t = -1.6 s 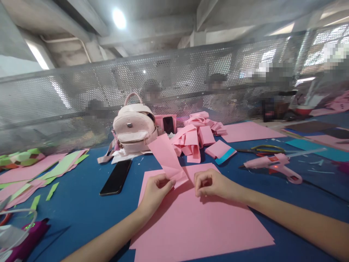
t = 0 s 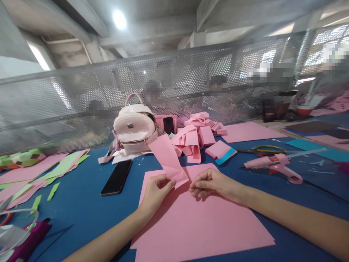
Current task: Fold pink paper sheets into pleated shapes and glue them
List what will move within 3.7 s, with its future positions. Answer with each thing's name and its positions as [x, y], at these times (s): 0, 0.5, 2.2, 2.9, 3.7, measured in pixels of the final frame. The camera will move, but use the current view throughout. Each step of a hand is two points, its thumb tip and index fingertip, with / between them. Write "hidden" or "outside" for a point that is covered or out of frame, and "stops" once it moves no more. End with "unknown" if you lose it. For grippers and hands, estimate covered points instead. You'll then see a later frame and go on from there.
left hand: [177, 180]/[172, 189] [177, 179]/[173, 189] [177, 176]/[173, 185] [177, 176]/[169, 187] [184, 193]/[186, 195]
right hand: [194, 184]/[191, 189] [195, 193]/[190, 185] [256, 200]/[261, 214] [183, 178]/[182, 166] [186, 183]/[187, 173]

